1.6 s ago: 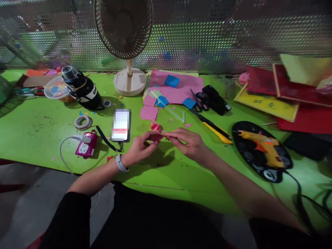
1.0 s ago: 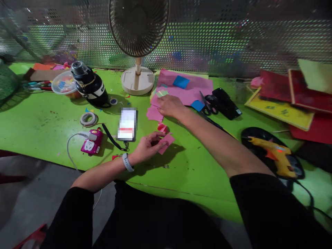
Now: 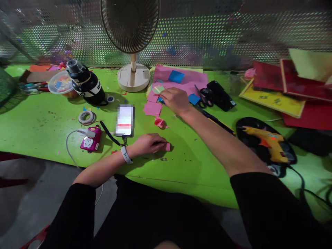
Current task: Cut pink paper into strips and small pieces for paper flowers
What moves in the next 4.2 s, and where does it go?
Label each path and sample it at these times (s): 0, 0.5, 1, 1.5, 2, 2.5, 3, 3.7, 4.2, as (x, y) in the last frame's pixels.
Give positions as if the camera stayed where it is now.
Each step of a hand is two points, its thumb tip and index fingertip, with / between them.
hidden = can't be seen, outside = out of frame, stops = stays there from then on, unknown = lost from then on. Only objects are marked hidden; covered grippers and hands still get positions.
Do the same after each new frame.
small pink paper piece: (160, 99) (173, 127) (171, 133) (167, 133) (168, 134) (168, 135) (170, 134) (177, 125) (169, 134)
left hand: (165, 146)/(167, 146) (164, 132)/(170, 135) (164, 134)/(166, 133) (168, 138)/(170, 135) (168, 137)/(170, 136) (169, 138)/(169, 140) (168, 137)/(164, 141) (162, 126)/(158, 129) (167, 131)/(160, 139)
right hand: (160, 96)/(159, 98) (175, 133)/(168, 133) (172, 139)/(167, 138) (170, 138)/(170, 136) (169, 137)/(171, 135) (171, 136)/(174, 140) (168, 140)/(168, 144) (175, 133)/(175, 138) (171, 144)/(169, 145)

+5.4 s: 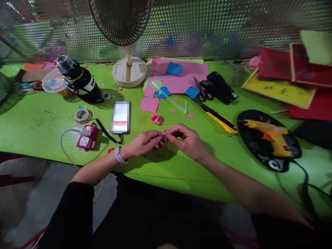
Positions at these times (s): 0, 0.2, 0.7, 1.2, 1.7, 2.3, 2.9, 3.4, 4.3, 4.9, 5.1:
small pink paper piece: (164, 134) (164, 134) (165, 141) (168, 141) (170, 137) (145, 119) (152, 124) (162, 125) (176, 98) (152, 101) (151, 102)
left hand: (163, 138)/(166, 142) (163, 138)/(166, 142) (163, 142)/(161, 147) (166, 141)/(161, 144) (165, 138)/(160, 139) (148, 116)/(145, 118) (154, 122)/(153, 123) (160, 130)/(158, 127) (158, 131)/(158, 130) stops
right hand: (165, 136)/(167, 137) (165, 136)/(166, 137) (163, 140)/(169, 146) (166, 140)/(167, 145) (172, 130)/(175, 137) (200, 98)/(207, 98) (203, 96)/(210, 93) (161, 124)/(161, 127) (174, 101)/(174, 102) (152, 102)/(153, 103) (174, 72)/(171, 70)

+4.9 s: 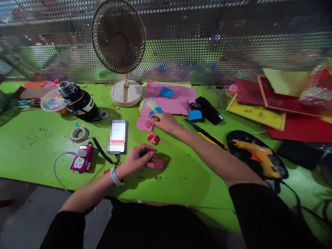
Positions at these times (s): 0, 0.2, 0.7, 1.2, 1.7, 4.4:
large pink paper sheet: (170, 98) (170, 98) (168, 100) (169, 101) (170, 101) (198, 92)
left hand: (155, 153)/(155, 153) (155, 152)/(155, 152) (154, 152)/(154, 152) (155, 152)/(155, 153) (156, 153)/(155, 155) (158, 161)/(160, 161)
right hand: (149, 122)/(150, 123) (168, 96)/(165, 94) (172, 91)/(171, 87) (170, 90)/(170, 86) (168, 86)/(171, 85) (173, 83)/(170, 79)

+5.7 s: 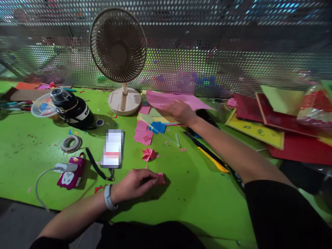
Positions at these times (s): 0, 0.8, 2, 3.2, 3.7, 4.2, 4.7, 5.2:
small folded pink paper strip: (159, 178) (159, 179) (160, 179) (153, 157) (152, 159) (151, 154) (147, 150) (145, 154)
large pink paper sheet: (179, 102) (177, 104) (167, 99) (181, 133) (181, 133) (173, 115) (192, 132) (227, 132)
light green paper sheet: hidden hidden hidden (206, 133) (215, 93) (212, 115) stops
left hand: (156, 182)/(160, 180) (156, 182)/(159, 180) (156, 182)/(160, 181) (155, 175)/(158, 160) (147, 171)/(155, 165) (145, 169)/(151, 165) (143, 165)/(148, 158) (139, 159)/(139, 152)
right hand: (167, 112)/(159, 109) (164, 117)/(161, 113) (166, 109)/(166, 109) (224, 138)/(227, 137) (223, 106)/(224, 105) (175, 123)/(169, 117) (214, 105)/(214, 105) unknown

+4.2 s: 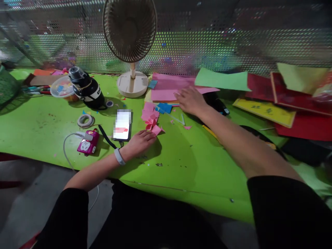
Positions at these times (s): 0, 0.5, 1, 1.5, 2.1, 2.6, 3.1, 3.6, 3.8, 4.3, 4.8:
small folded pink paper strip: (156, 130) (152, 126) (151, 129) (151, 131) (151, 133) (153, 135) (151, 130) (147, 130) stops
large pink paper sheet: (179, 88) (193, 74) (222, 73) (252, 71) (207, 58) (193, 68) (204, 60) (211, 199) (188, 184) (181, 164) (181, 142)
left hand: (151, 143)/(156, 139) (149, 139)/(154, 134) (146, 133)/(145, 128) (147, 135)/(146, 133) (146, 139)/(148, 129) (150, 141)/(150, 131) (145, 134)/(149, 133) (155, 148)/(161, 128) (156, 162)/(171, 165) (157, 163)/(174, 163) (161, 162)/(169, 162)
right hand: (181, 103)/(175, 98) (220, 76)/(220, 76) unknown

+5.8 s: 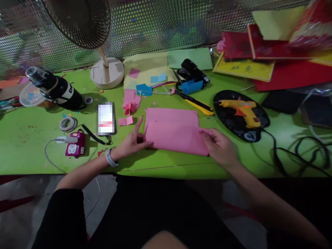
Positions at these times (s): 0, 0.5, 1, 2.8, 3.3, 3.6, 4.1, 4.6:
large pink paper sheet: (174, 131) (167, 128) (169, 128) (169, 127) (168, 126) stops
left hand: (152, 144)/(148, 121) (147, 134)/(148, 122) (166, 161)/(170, 136) (161, 147)/(160, 127) (160, 145)/(160, 126) (159, 143)/(160, 125) (159, 143)/(160, 123) (159, 144)/(161, 127)
right hand: (199, 132)/(200, 137) (191, 132)/(193, 119) (189, 125)/(189, 113) (186, 122)/(187, 112) (186, 122)/(185, 112) (186, 120)/(186, 110) (186, 120)/(183, 114) (185, 121)/(185, 115)

